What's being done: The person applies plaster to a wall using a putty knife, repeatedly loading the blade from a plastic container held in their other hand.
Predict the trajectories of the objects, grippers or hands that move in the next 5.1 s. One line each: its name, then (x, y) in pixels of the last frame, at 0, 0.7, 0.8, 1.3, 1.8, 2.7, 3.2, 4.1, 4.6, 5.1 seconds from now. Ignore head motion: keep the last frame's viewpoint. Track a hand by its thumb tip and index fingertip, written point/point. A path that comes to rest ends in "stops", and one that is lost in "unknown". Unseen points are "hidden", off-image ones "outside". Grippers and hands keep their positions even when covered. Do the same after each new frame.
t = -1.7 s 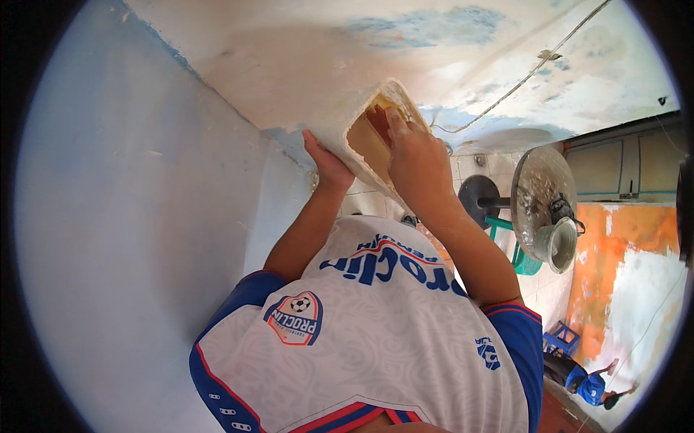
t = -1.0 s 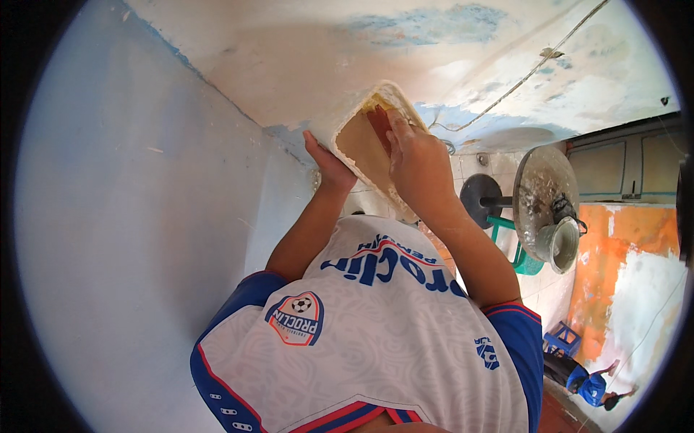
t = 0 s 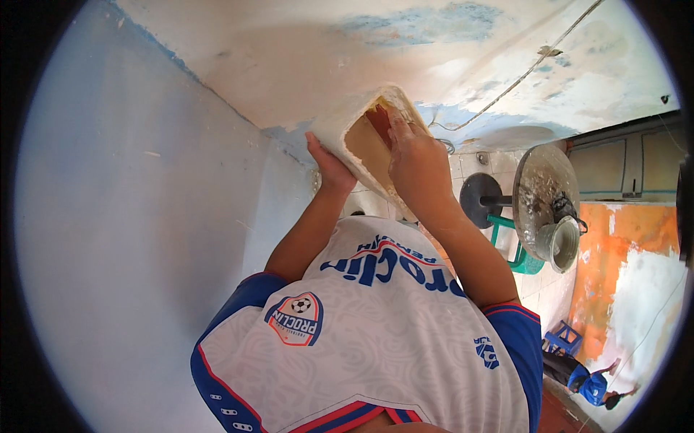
white rectangular plastic container: (371, 144) (374, 148) (371, 152) (370, 143) (373, 135) (374, 132) (381, 130) (394, 137) (438, 141) (468, 152)
red putty knife: (381, 122) (385, 125) (382, 128) (382, 122) (375, 120) (368, 110) (383, 111) (406, 113) (453, 120) (491, 138)
left hand: (304, 132)/(340, 110) (306, 133)/(347, 110) (306, 135)/(346, 114) (302, 134)/(341, 112) (305, 128)/(339, 106) (309, 126)/(342, 105) (317, 121)/(351, 105) (337, 128)/(371, 110) (384, 126)/(415, 106) (424, 138)/(447, 117)
right hand: (394, 136)/(393, 111) (392, 142)/(388, 117) (387, 140)/(387, 119) (396, 139)/(392, 110) (389, 137)/(386, 112) (390, 133)/(375, 102) (403, 130)/(394, 101) (422, 137)/(416, 102) (468, 145)/(463, 111) (497, 152)/(494, 133)

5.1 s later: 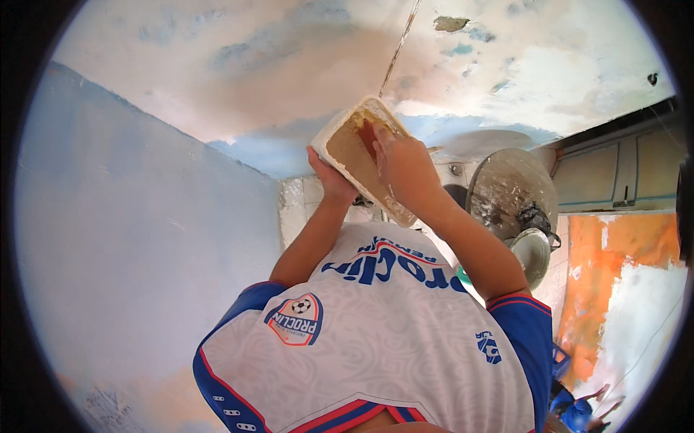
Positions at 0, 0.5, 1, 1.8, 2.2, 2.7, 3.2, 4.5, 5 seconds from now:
white rectangular plastic container: (364, 156) (386, 186) (361, 225) (374, 288) (413, 301) (421, 315) (409, 315) (367, 279) (343, 280)
red putty knife: (368, 136) (389, 170) (358, 218) (374, 298) (419, 306) (429, 323) (423, 336) (359, 302) (334, 304)
left hand: (307, 145)/(341, 122) (326, 168)/(364, 146) (297, 206)/(338, 183) (313, 261)/(355, 245) (359, 283)/(401, 263) (366, 309)/(404, 284) (352, 310)/(389, 287) (300, 265)/(339, 245) (279, 262)/(317, 243)
right hand: (375, 152)/(374, 131) (399, 186)/(397, 161) (368, 229)/(368, 203) (379, 307)/(386, 287) (427, 324)/(429, 297) (437, 338)/(438, 320) (427, 345)/(432, 329) (366, 311)/(370, 293) (342, 313)/(345, 294)

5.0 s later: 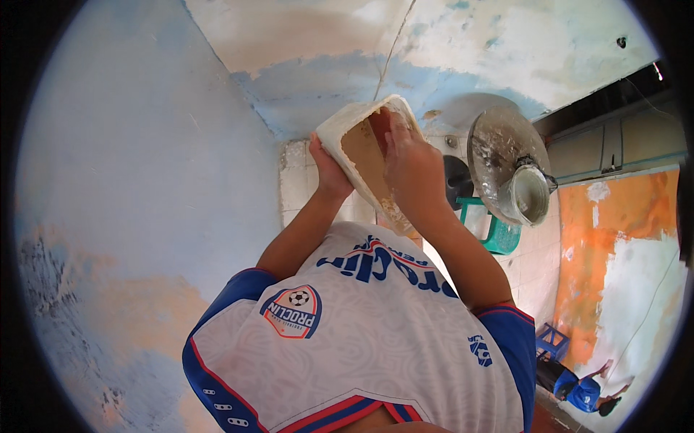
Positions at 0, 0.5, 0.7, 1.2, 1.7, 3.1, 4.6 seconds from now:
white rectangular plastic container: (372, 155) (355, 162) (357, 163) (353, 158) (355, 150) (364, 150) (357, 159)
red putty knife: (381, 127) (356, 141) (350, 143) (350, 134) (352, 132) (366, 120) (352, 132)
left hand: (309, 133)/(350, 116) (296, 142)/(334, 125) (292, 146)/(330, 128) (294, 141)/(333, 122) (295, 140)/(333, 120) (308, 135)/(348, 113) (298, 143)/(337, 120)
right hand: (388, 137)/(392, 114) (365, 153)/(366, 133) (369, 169)/(362, 130) (368, 161)/(360, 124) (367, 153)/(365, 122) (373, 131)/(378, 113) (359, 155)/(357, 126)

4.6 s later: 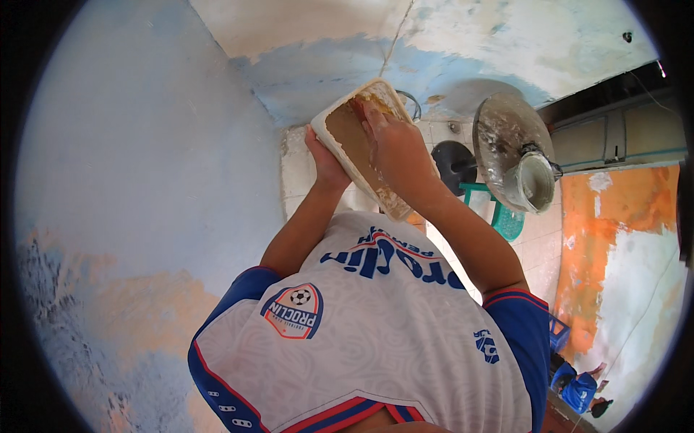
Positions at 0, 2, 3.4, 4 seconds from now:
white rectangular plastic container: (365, 142) (346, 101) (338, 68) (357, 113)
red putty knife: (361, 114) (349, 76) (327, 57) (377, 88)
left hand: (304, 126)/(344, 102) (310, 91)/(343, 79) (298, 51)/(336, 41) (339, 102)/(365, 95)
right hand: (369, 138)/(367, 107) (346, 86)/(351, 77) (337, 62)/(338, 49) (386, 96)/(386, 81)

